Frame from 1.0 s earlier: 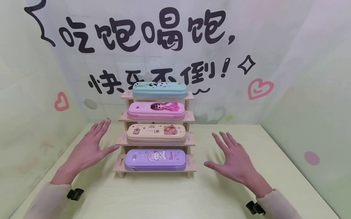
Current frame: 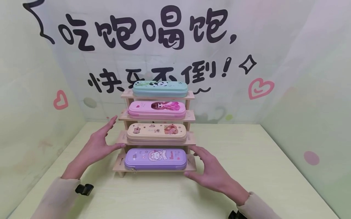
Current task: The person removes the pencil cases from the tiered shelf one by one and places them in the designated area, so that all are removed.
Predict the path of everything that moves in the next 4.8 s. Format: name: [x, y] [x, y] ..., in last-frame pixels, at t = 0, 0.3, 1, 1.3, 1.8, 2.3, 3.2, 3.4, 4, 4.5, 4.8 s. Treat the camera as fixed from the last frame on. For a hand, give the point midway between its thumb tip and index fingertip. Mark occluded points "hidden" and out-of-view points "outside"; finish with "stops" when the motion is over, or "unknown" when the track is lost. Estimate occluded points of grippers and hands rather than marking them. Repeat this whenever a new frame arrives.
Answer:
purple pencil case: [156, 158] [156, 158] [156, 158] [156, 158] [156, 158] [156, 160] [160, 161] [164, 162] [181, 162] [197, 159] [209, 157]
right hand: [186, 161] [183, 162] [180, 160] [180, 161] [177, 161] [176, 161] [179, 163] [184, 164] [202, 162] [220, 158] [232, 157]

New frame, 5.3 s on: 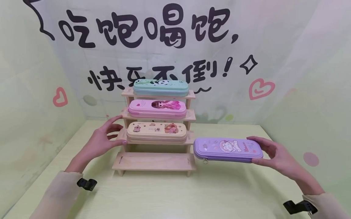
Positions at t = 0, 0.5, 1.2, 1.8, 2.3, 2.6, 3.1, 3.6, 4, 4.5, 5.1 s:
purple pencil case: [228, 149] [234, 142] [233, 137] [229, 138] [226, 138] [226, 137] stops
right hand: [252, 151] [255, 144] [251, 138] [246, 138] [243, 138] [242, 138] [242, 136] stops

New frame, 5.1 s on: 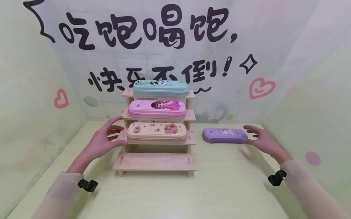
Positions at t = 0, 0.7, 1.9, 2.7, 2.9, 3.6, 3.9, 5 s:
right hand: [244, 134] [215, 137] [181, 132] [177, 132] [177, 132] [179, 133] [181, 134] [181, 135]

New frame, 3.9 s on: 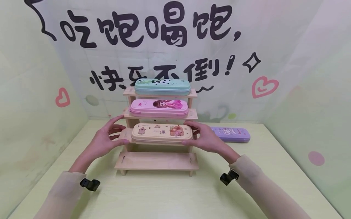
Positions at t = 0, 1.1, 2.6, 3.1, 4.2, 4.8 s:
beige pencil case: [162, 133] [164, 134] [193, 136] [208, 138] [238, 144] [236, 147]
right hand: [183, 133] [183, 134] [213, 137] [228, 139] [259, 145] [255, 147]

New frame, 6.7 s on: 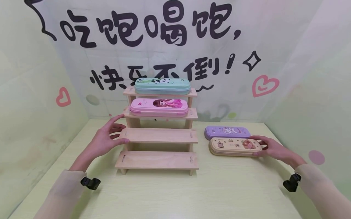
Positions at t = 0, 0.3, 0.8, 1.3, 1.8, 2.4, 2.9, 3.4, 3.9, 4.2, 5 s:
beige pencil case: [235, 147] [235, 146] [235, 146] [235, 146] [235, 146] [216, 144] stops
right hand: [253, 146] [253, 146] [253, 145] [253, 145] [253, 145] [254, 141] [234, 132] [207, 114] [186, 107] [183, 106] [180, 105]

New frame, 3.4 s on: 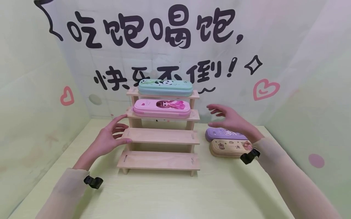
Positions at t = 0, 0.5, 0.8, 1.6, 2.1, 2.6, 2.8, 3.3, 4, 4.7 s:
pink pencil case: [162, 108] [162, 108] [162, 108] [162, 108] [162, 108] [162, 108] [162, 108] [162, 110] [166, 110] [181, 114]
right hand: [209, 116] [189, 109] [185, 107] [183, 106] [183, 107] [183, 108] [182, 109] [181, 110] [186, 110] [201, 115]

